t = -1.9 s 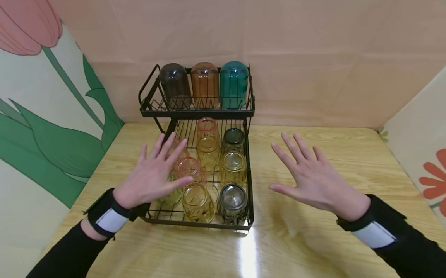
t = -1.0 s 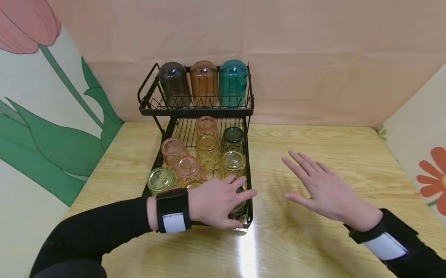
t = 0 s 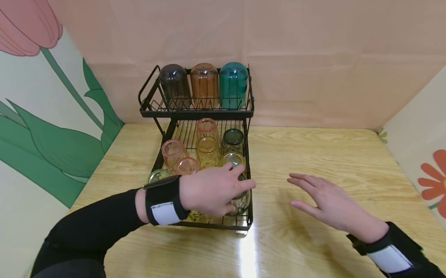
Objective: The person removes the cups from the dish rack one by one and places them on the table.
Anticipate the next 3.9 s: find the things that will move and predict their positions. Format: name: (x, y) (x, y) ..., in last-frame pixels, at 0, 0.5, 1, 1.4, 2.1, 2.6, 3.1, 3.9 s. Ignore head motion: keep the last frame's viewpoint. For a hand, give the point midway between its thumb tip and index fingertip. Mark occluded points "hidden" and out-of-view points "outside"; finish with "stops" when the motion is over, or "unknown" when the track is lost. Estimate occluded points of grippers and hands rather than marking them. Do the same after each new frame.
smoky gray glass cup: (237, 196) (263, 170) (270, 164) (269, 163) (293, 145) (284, 137) (275, 142) (278, 141)
left hand: (256, 197) (273, 167) (277, 162) (275, 160) (229, 160) (219, 162) (216, 163) (226, 184)
right hand: (301, 191) (312, 161) (297, 153) (292, 154) (304, 139) (288, 132) (279, 136) (286, 126)

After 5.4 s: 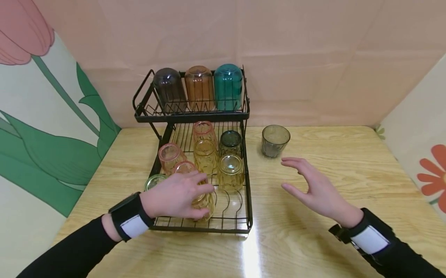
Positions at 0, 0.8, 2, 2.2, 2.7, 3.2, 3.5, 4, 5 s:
yellow glass cup: (200, 203) (229, 191) (266, 197) (272, 198) (298, 172) (314, 142) (311, 136) (300, 141) (300, 143)
left hand: (224, 201) (242, 178) (266, 177) (260, 183) (238, 178) (227, 177) (224, 177) (223, 180) (228, 183)
right hand: (294, 174) (294, 172) (276, 195) (281, 195) (306, 169) (317, 140) (313, 134) (303, 139) (299, 133)

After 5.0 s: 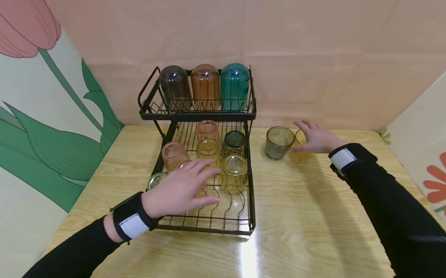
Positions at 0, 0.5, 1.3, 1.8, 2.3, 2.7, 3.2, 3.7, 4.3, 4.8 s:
yellow glass cup: (234, 173) (234, 173) (234, 173) (240, 177) (241, 172) (242, 163) (265, 161) (281, 171) (289, 181) (292, 185)
left hand: (233, 184) (263, 177) (265, 179) (260, 176) (257, 177) (258, 166) (275, 155) (283, 157) (290, 164) (281, 171)
right hand: (304, 135) (306, 148) (311, 174) (309, 176) unknown

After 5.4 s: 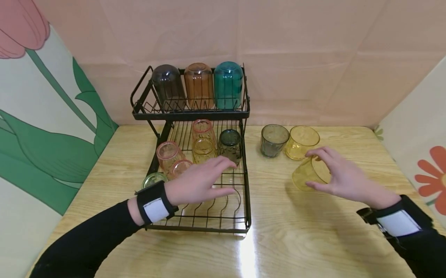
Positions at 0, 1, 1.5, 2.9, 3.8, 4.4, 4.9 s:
yellow glass cup: (311, 174) (334, 145) stops
pink glass cup: (181, 169) (181, 169) (181, 169) (181, 169) (190, 181) (188, 168) (206, 166)
left hand: (247, 179) (227, 176) (222, 174) (214, 175) (210, 181) (208, 170) (224, 168)
right hand: (318, 171) (337, 140) (333, 141) (327, 145) (307, 173) (300, 188) (299, 189)

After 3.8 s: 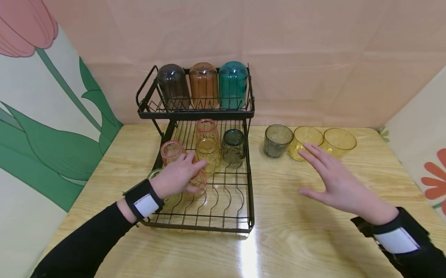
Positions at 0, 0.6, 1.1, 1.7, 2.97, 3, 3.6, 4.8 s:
pink glass cup: (194, 180) (194, 166) (213, 165) (264, 167) (288, 180) (289, 180) (310, 177) (372, 162)
left hand: (213, 181) (212, 170) (228, 168) (264, 159) (285, 167) (285, 168) (258, 182) (234, 181)
right hand: (312, 173) (304, 189) (303, 190) (315, 183) (295, 179) (294, 179) (318, 174) (378, 155)

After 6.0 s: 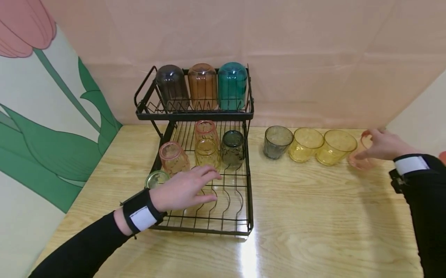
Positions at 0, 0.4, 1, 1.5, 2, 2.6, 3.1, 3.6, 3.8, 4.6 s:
green glass cup: (157, 181) (157, 181) (157, 181) (157, 181) (157, 181) (169, 193) (168, 187) (175, 182) (187, 181) (233, 170)
left hand: (232, 189) (232, 189) (224, 187) (193, 178) (190, 186) (186, 189) (184, 182) (190, 176) (199, 175) (236, 155)
right hand: (370, 145) (366, 143) (368, 142) (345, 160) (327, 171) (312, 187) (308, 190) (307, 191) (305, 189) (289, 176)

